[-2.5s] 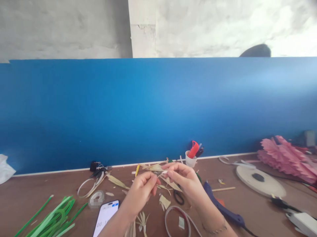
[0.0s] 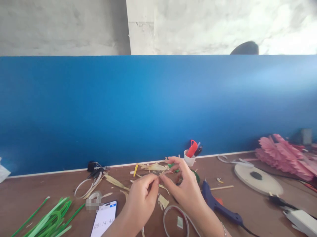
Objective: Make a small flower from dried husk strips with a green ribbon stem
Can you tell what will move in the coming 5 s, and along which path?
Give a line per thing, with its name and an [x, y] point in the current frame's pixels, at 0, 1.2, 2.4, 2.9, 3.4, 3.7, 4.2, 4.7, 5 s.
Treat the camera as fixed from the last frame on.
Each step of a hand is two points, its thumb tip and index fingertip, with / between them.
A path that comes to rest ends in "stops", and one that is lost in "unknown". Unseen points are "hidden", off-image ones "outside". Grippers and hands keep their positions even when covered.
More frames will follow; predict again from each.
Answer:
small pale husk flower: [161, 173] [156, 173] [157, 170] [133, 158] [130, 157] [137, 157] [148, 165] [152, 174] [153, 175]
long shredded dried husk: [127, 233] [127, 233] [127, 233] [127, 233] [126, 219] [125, 210] [139, 201] [139, 203] [139, 204]
left hand: [157, 179]/[157, 192] [154, 185]/[156, 194] [154, 184]/[154, 189] [133, 173]/[133, 175] [128, 171]/[129, 173] [135, 166]/[136, 172] [143, 174]/[146, 178] [144, 182]/[149, 178] [142, 181]/[148, 178]
right hand: [166, 176]/[168, 161] [162, 179]/[160, 182] [159, 181]/[157, 181] [157, 202]/[152, 207] unknown

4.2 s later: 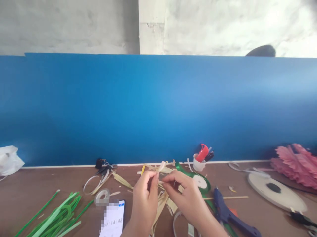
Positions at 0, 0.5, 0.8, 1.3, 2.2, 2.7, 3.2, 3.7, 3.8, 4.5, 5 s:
small pale husk flower: [161, 167] [165, 177] [167, 178] [152, 161] [163, 170] [158, 166] [165, 175] [167, 173] [168, 173] [172, 177] [173, 179]
left hand: [157, 176]/[159, 181] [158, 184]/[164, 181] [156, 183]/[164, 181] [148, 172]/[151, 174] [163, 176]/[162, 186] [159, 173]/[155, 183] [167, 181]/[161, 190] [166, 184]/[166, 188] [166, 185]/[167, 190] [167, 191]/[170, 197] [170, 195]/[172, 202]
right hand: [166, 184]/[161, 186] [165, 187]/[164, 193] [167, 186]/[166, 192] [177, 181]/[175, 183] [164, 179]/[168, 186] [173, 180]/[170, 173] [171, 186]/[168, 190] [175, 176]/[176, 183] [175, 176]/[176, 183] [178, 179]/[179, 185] [178, 183]/[181, 189]

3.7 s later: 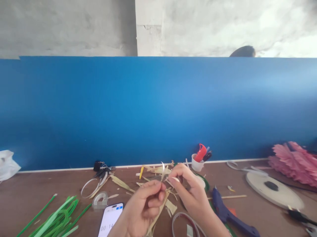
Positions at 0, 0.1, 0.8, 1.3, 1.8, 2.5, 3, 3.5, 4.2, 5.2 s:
small pale husk flower: [163, 174] [165, 174] [168, 178] [169, 180] [164, 174] [139, 158] [136, 156] [140, 156] [156, 166] [163, 170]
long shredded dried husk: [157, 216] hidden hidden hidden hidden [149, 220] [144, 224] [142, 211] [153, 197] [154, 203]
left hand: [163, 185]/[163, 189] [163, 186]/[164, 191] [164, 193]/[167, 198] [166, 196]/[168, 203] [162, 190]/[162, 198] [140, 168]/[142, 175] [137, 165]/[139, 172] [141, 165]/[143, 171] [155, 173]/[155, 186] [156, 179]/[160, 183]
right hand: [172, 177]/[172, 184] [172, 177]/[172, 184] [174, 180]/[175, 185] [175, 184]/[178, 189] [171, 182]/[170, 169] [172, 212]/[162, 220] [146, 198]/[146, 195] [152, 181]/[155, 185] [162, 173]/[164, 178] [165, 179]/[163, 187]

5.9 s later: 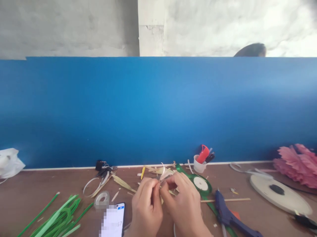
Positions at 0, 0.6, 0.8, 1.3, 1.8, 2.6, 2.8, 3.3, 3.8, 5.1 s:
small pale husk flower: [164, 174] [157, 167] [161, 169] [165, 172] [166, 174] [166, 174] [166, 174] [164, 173] [148, 166] [148, 161]
left hand: [155, 185]/[163, 188] [158, 175]/[158, 185] [160, 177]/[161, 187] [165, 181]/[164, 191] [165, 182]/[165, 190] [164, 181]/[163, 195] [165, 179]/[163, 195] [163, 178]/[161, 193] [150, 174]/[152, 184] [150, 170]/[147, 171]
right hand: [168, 183]/[169, 191] [165, 179]/[165, 184] [172, 175]/[171, 183] [172, 175]/[172, 183] [174, 177]/[173, 184] [174, 179]/[174, 185] [174, 180]/[173, 185] [172, 179]/[174, 179] [154, 214]/[154, 200] [153, 203]/[155, 203]

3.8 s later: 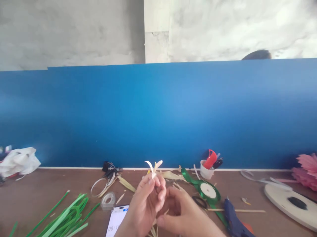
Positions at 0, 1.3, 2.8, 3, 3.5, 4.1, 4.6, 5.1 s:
small pale husk flower: [154, 169] [154, 164] [151, 165] [152, 165] [162, 181] [173, 193] [177, 208] [179, 214]
left hand: [156, 177]/[158, 187] [156, 172]/[153, 174] [150, 172]/[152, 183] [149, 172]/[151, 183] [155, 183]/[159, 191] [167, 193]/[168, 202] [179, 211]/[171, 210] [179, 218]/[174, 214]
right hand: [159, 218]/[160, 203] [158, 206]/[160, 206] [159, 207]/[154, 205] [164, 204]/[160, 201] [182, 186]/[183, 191] [169, 200]/[172, 197] [175, 218]/[177, 213] [175, 218]/[180, 217]

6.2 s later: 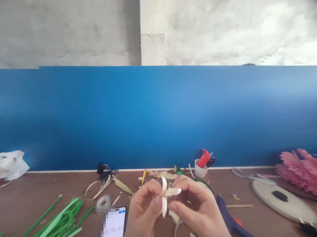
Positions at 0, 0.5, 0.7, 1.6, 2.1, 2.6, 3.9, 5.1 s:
small pale husk flower: [166, 194] [169, 199] [169, 201] [168, 183] [164, 173] [161, 170] [166, 172] [167, 173]
blue hot glue gun: [229, 220] [229, 220] [229, 220] [229, 220] [229, 220] [228, 216] [200, 195] [202, 196]
left hand: [162, 195]/[162, 201] [163, 200]/[165, 206] [164, 201]/[167, 207] [167, 188]/[165, 192] [167, 184]/[167, 191] [164, 179]/[165, 182] [169, 182]/[167, 190] [170, 183]/[167, 191]
right hand: [168, 201]/[173, 200] [166, 201]/[168, 205] [168, 202]/[170, 207] [168, 189]/[170, 190] [195, 189]/[189, 191] [242, 226]/[227, 209] [189, 200]/[193, 207] [189, 197]/[194, 207]

